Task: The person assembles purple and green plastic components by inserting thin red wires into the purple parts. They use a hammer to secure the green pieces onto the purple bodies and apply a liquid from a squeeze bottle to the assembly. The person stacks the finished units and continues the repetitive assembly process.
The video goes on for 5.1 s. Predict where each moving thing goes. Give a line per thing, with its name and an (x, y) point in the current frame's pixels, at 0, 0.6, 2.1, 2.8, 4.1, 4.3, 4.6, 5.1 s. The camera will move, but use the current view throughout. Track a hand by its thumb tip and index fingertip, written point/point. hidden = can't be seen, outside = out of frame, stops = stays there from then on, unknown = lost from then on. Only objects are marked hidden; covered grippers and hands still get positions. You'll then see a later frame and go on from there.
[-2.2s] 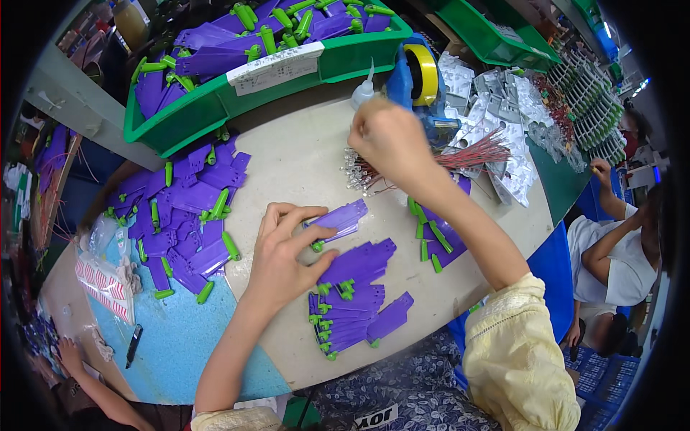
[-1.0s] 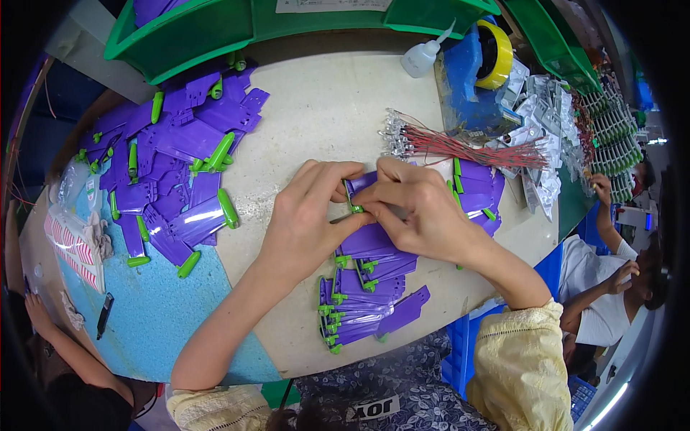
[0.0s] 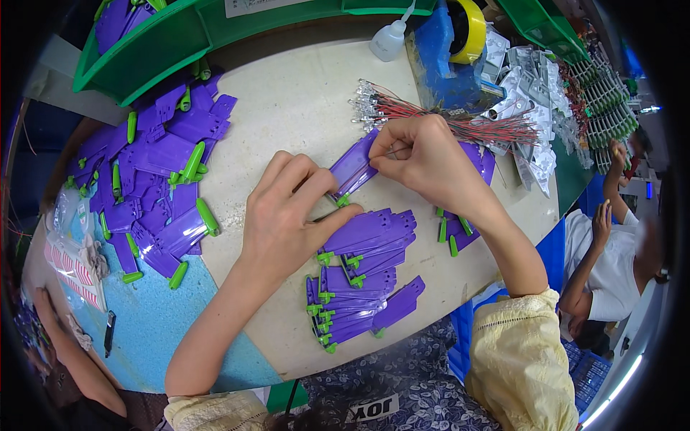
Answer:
purple plastic wing with green tip: (356, 167) (358, 160) (355, 155) (334, 145) stops
purple plastic wing with green tip: (361, 231) (361, 231) (361, 231) (348, 197) (348, 186) (351, 182) (350, 184) (359, 182)
thin red wire with LED: (377, 156) (377, 146) (386, 140) (355, 150) stops
thin red wire with LED: hidden hidden hidden (353, 201) (356, 201) (354, 199) (354, 201) (370, 170)
left hand: (349, 211)/(327, 197) (354, 219)/(329, 198) (340, 200)/(351, 171) (347, 219)/(344, 166) (351, 215)/(340, 173) (351, 215)/(340, 174) (352, 214)/(341, 176) (355, 222)/(339, 201)
right hand: (378, 160)/(381, 159) (465, 91)/(469, 99) (405, 151)/(406, 143) (357, 196)/(358, 192) (361, 200)/(350, 196) (361, 199)/(348, 193) (361, 195)/(354, 191) (379, 162)/(384, 150)

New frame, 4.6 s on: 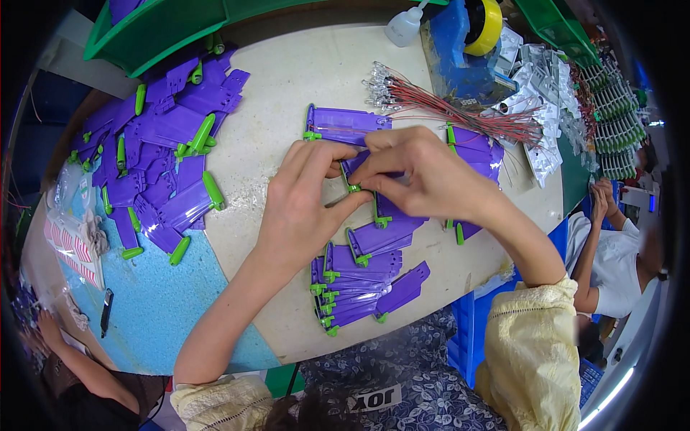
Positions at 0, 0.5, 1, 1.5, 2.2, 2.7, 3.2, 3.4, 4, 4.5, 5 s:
purple plastic wing with green tip: (347, 124) (347, 124) (347, 124) (347, 124) (347, 124) (347, 112) stops
purple plastic wing with green tip: (359, 165) (370, 163) (374, 159) (367, 162) (369, 152) (360, 146) (354, 133) stops
purple plastic wing with green tip: (395, 208) (395, 208) (395, 208) (395, 208) (395, 208) (395, 208) (403, 192) (395, 175) (357, 177) (362, 182) (365, 179)
thin red wire with LED: (362, 181) (380, 152) (400, 134) (392, 139) (386, 139) (391, 141) (394, 134) (394, 134) hidden hidden hidden
thin red wire with LED: hidden hidden hidden hidden hidden hidden (414, 173) (443, 205) (367, 215) (369, 215) (367, 196)
left hand: (360, 194)/(351, 155) (363, 202)/(348, 180) (357, 200)/(338, 184) (355, 196)/(358, 159) (359, 196)/(363, 159) (337, 170)/(346, 111) (366, 207)/(385, 183) (365, 206)/(371, 181) (358, 204)/(348, 153) (363, 203)/(347, 153) (363, 202)/(350, 153)
right hand: (370, 175)/(363, 171) (389, 144)/(395, 132) (509, 81)/(497, 91) (490, 104)/(493, 123) (383, 174)/(375, 159) (477, 102)/(491, 79) (446, 233)/(435, 227) (446, 237)/(437, 226) (360, 179)/(364, 173) (365, 188)/(364, 181) (365, 180)/(372, 173)

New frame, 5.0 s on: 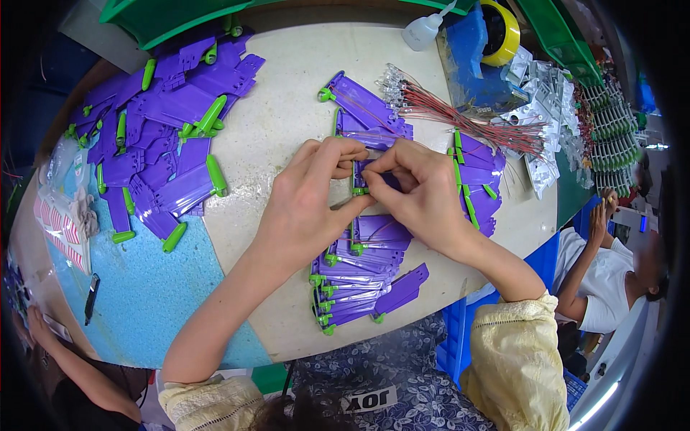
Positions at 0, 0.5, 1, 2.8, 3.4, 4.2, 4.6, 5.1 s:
purple plastic wing with green tip: (369, 178) (371, 173) (370, 170) (375, 161) (374, 158) (370, 156) (320, 138) (320, 138)
purple plastic wing with green tip: (384, 228) (384, 228) (384, 228) (384, 228) (384, 228) (384, 228) (384, 206) (376, 197)
thin red wire with LED: (372, 194) (376, 196) (378, 208) (394, 139) (392, 134) (393, 141) (349, 135) (349, 135)
thin red wire with LED: hidden hidden hidden hidden hidden hidden (449, 88) (363, 191)
left hand: (368, 199)/(359, 149) (358, 197)/(346, 169) (358, 196)/(349, 173) (370, 201)/(356, 185) (359, 202)/(353, 174) (363, 187)/(371, 158) (351, 204)/(361, 181) (359, 218)/(361, 165)
right hand: (371, 177)/(378, 171) (378, 179)/(384, 170) (368, 178)/(371, 170) (502, 85)/(508, 90) (500, 116)/(500, 128) (420, 82)/(418, 81) (445, 99)/(446, 93) (360, 194)/(363, 186)

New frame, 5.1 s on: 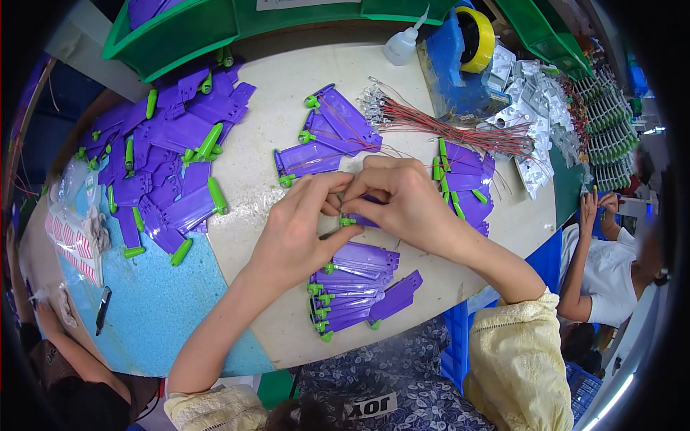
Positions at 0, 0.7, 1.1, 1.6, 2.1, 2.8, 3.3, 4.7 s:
purple plastic wing with green tip: (367, 210) (363, 199) (358, 201) (365, 183) (372, 180) (370, 182) (369, 183) (358, 146)
purple plastic wing with green tip: (364, 258) (364, 258) (364, 258) (364, 258) (364, 258) (364, 258) (364, 258) (365, 202)
thin red wire with LED: (354, 205) (362, 210) (358, 213) (380, 170) (402, 164) (394, 165) (395, 163) (393, 156)
left hand: (351, 231)/(349, 180) (354, 226)/(345, 205) (356, 226)/(339, 203) (360, 226)/(337, 214) (359, 230)/(341, 214) (359, 223)/(367, 168) (350, 211)/(360, 179) (360, 230)/(352, 187)
right hand: (351, 208)/(353, 200) (368, 214)/(362, 205) (365, 221)/(357, 215) (382, 181)/(383, 182) (501, 82)/(499, 91) (381, 218)/(366, 199) (398, 150)/(393, 141) (370, 224)/(361, 214)

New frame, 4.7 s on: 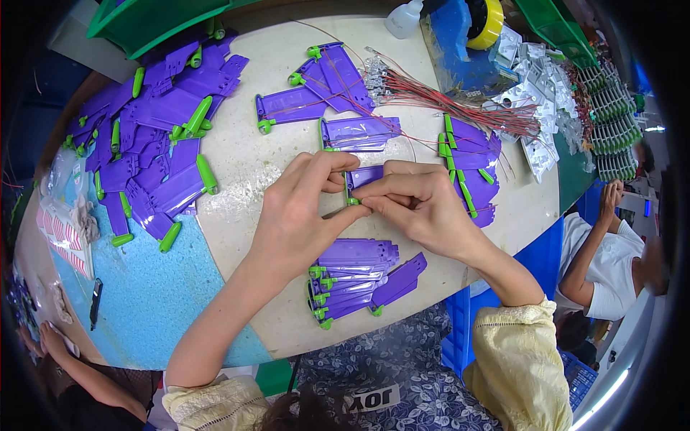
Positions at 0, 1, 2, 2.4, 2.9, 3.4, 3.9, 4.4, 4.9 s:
purple plastic wing with green tip: (367, 179) (379, 165) (371, 157) (344, 181) (356, 140) stops
purple plastic wing with green tip: (356, 252) (356, 252) (356, 252) (356, 252) (362, 206) (368, 195) (368, 189) (369, 188) (378, 171)
thin red wire with LED: (364, 194) (409, 158) (396, 132) (402, 213) (399, 152) (399, 152) (399, 152) (399, 152) hidden
thin red wire with LED: hidden hidden hidden hidden (395, 54) (366, 197) (373, 199) (371, 204) (390, 162)
left hand: (360, 209)/(352, 163) (361, 220)/(339, 202) (360, 205)/(368, 162) (362, 205)/(345, 142) (332, 229)/(347, 206) (362, 214)/(356, 157) (366, 216)/(356, 170) (365, 217)/(358, 175) (365, 218)/(346, 203)
right hand: (371, 202)/(361, 192) (502, 54)/(498, 63) (397, 158)/(397, 145) (357, 180)/(360, 179) (391, 35)/(397, 34) (363, 198)/(363, 191) (370, 202)/(363, 196) (371, 209)/(365, 203) (393, 167)/(396, 167)

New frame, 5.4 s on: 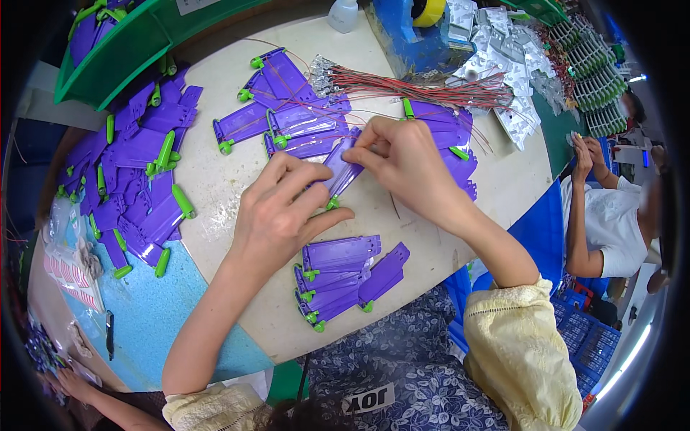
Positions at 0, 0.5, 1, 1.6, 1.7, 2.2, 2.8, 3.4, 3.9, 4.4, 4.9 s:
purple plastic wing with green tip: (342, 167) (345, 163) (343, 165) (340, 163) (339, 161) (304, 146) stops
purple plastic wing with green tip: (342, 251) (342, 251) (342, 251) (342, 251) (342, 251) (342, 251) (326, 208) (328, 189) (336, 169) (333, 170) (339, 169)
thin red wire with LED: (354, 151) (372, 141) (369, 136) (363, 136) (363, 133) (341, 133) stops
thin red wire with LED: hidden hidden hidden hidden hidden (329, 67) (327, 201) (334, 200) (363, 143) stops
left hand: (340, 215)/(316, 203) (342, 213)/(317, 205) (342, 210)/(334, 168) (341, 207)/(330, 182) (338, 208)/(331, 187) (323, 243)/(335, 214) (328, 223)/(321, 182) (332, 219)/(316, 190) (333, 222)/(321, 199) (332, 222)/(316, 202) (331, 221)/(328, 187)
right hand: (353, 156)/(359, 155) (460, 31)/(456, 42) (460, 61)/(477, 76) (352, 196)/(339, 182) (355, 187)/(343, 171) (336, 53)/(340, 53) (334, 202)/(336, 195) (342, 196)/(335, 191) (433, 66)/(439, 60) (438, 97)/(440, 112) (353, 196)/(341, 181)

